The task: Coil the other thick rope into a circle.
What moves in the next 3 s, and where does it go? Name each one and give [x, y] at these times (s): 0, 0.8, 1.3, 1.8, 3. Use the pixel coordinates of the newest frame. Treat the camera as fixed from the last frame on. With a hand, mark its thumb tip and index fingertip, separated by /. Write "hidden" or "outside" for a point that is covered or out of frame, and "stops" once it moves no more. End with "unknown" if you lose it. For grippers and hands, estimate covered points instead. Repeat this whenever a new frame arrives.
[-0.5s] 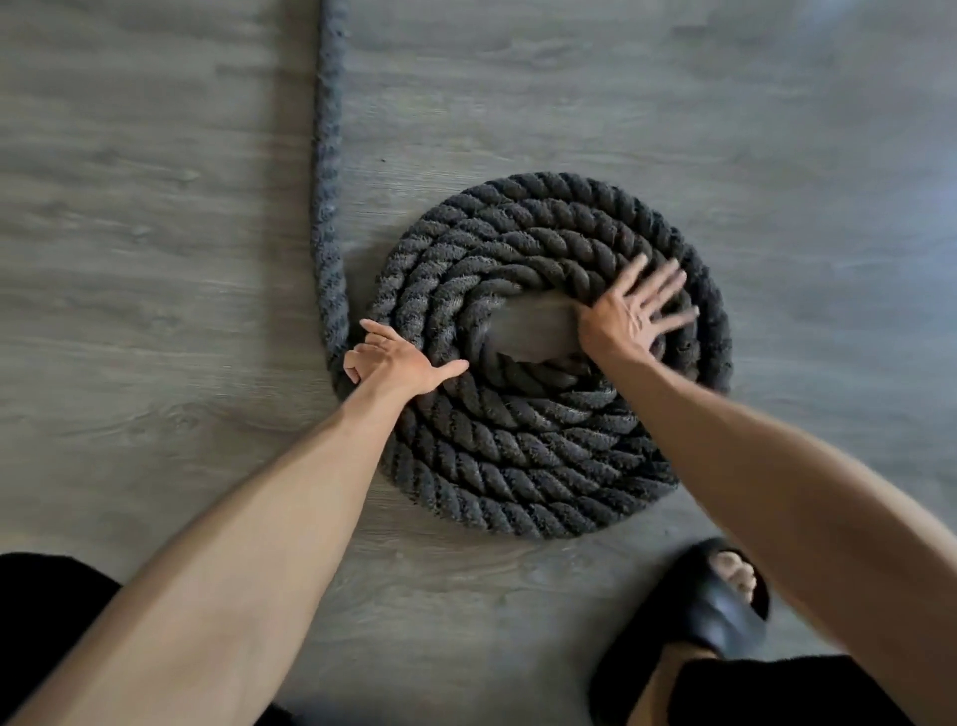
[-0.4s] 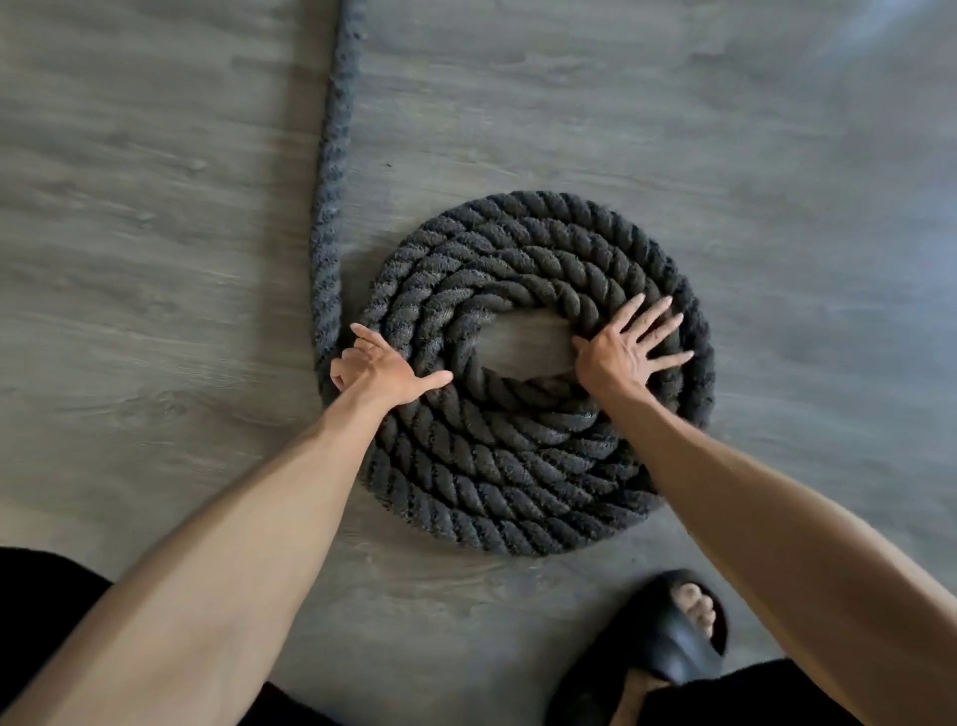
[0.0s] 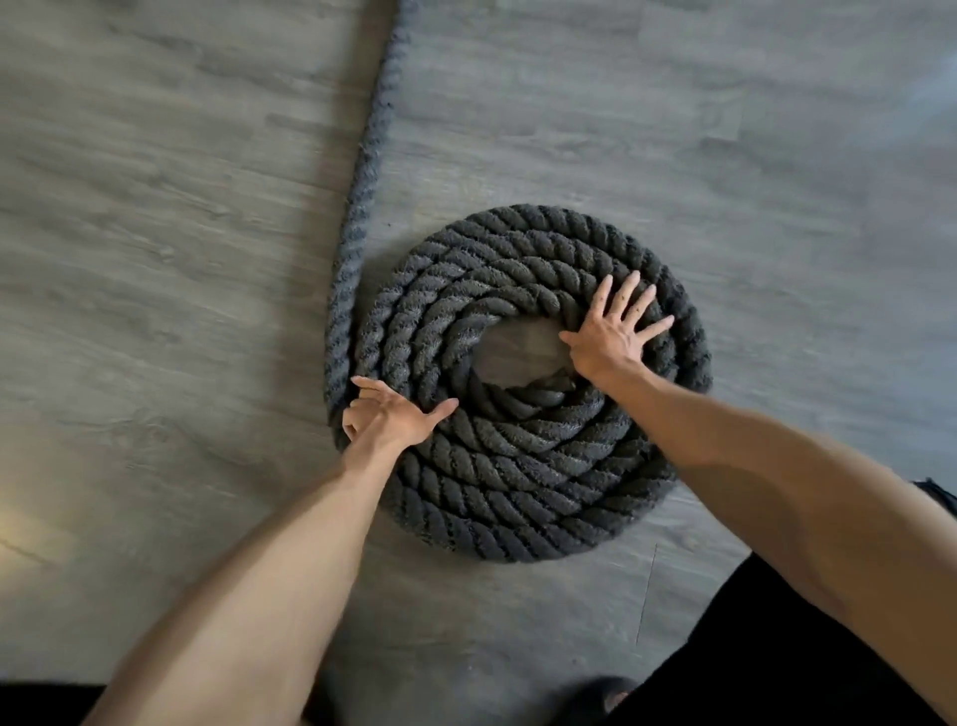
thick dark gray rope: [523, 380] [534, 324] [576, 223] [601, 156] [622, 48]
left hand: [463, 398]/[363, 378] [491, 253]/[454, 175] [519, 186]/[448, 175] [543, 137]/[461, 157] [572, 33]/[494, 33]
right hand: [561, 332]/[613, 283] [603, 308]/[664, 284] [629, 177]/[655, 123] [629, 106]/[695, 93] [654, 36]/[711, 21]

